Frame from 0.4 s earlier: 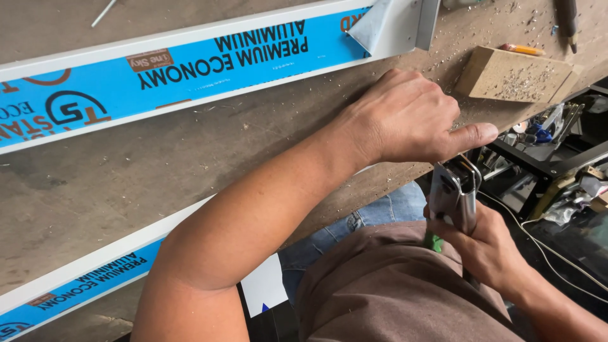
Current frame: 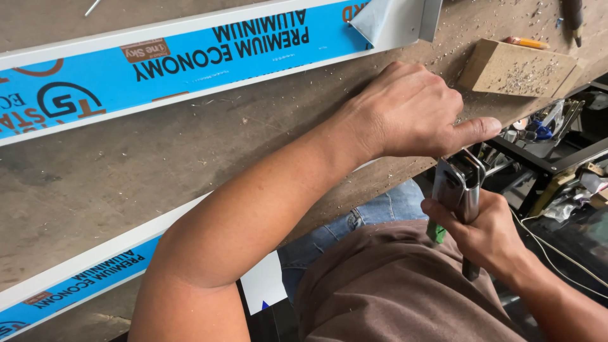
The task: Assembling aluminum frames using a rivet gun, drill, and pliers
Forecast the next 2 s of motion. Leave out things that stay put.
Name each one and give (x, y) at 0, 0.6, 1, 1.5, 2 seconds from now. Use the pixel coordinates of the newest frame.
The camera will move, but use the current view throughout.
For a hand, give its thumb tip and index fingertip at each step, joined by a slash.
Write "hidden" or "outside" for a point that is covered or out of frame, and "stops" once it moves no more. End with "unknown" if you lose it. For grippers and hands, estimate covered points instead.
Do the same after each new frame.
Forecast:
metal rivet gun with green handle: (456, 198) (455, 186) (453, 182) (552, 229) (594, 242)
left hand: (499, 127)/(422, 136) (501, 124)/(424, 137) (503, 126)/(425, 137) (518, 146)/(488, 116) outside
right hand: (425, 207)/(463, 227) (425, 192)/(455, 209) (426, 190)/(451, 204) (516, 237)/(509, 243) (556, 251)/(532, 266)

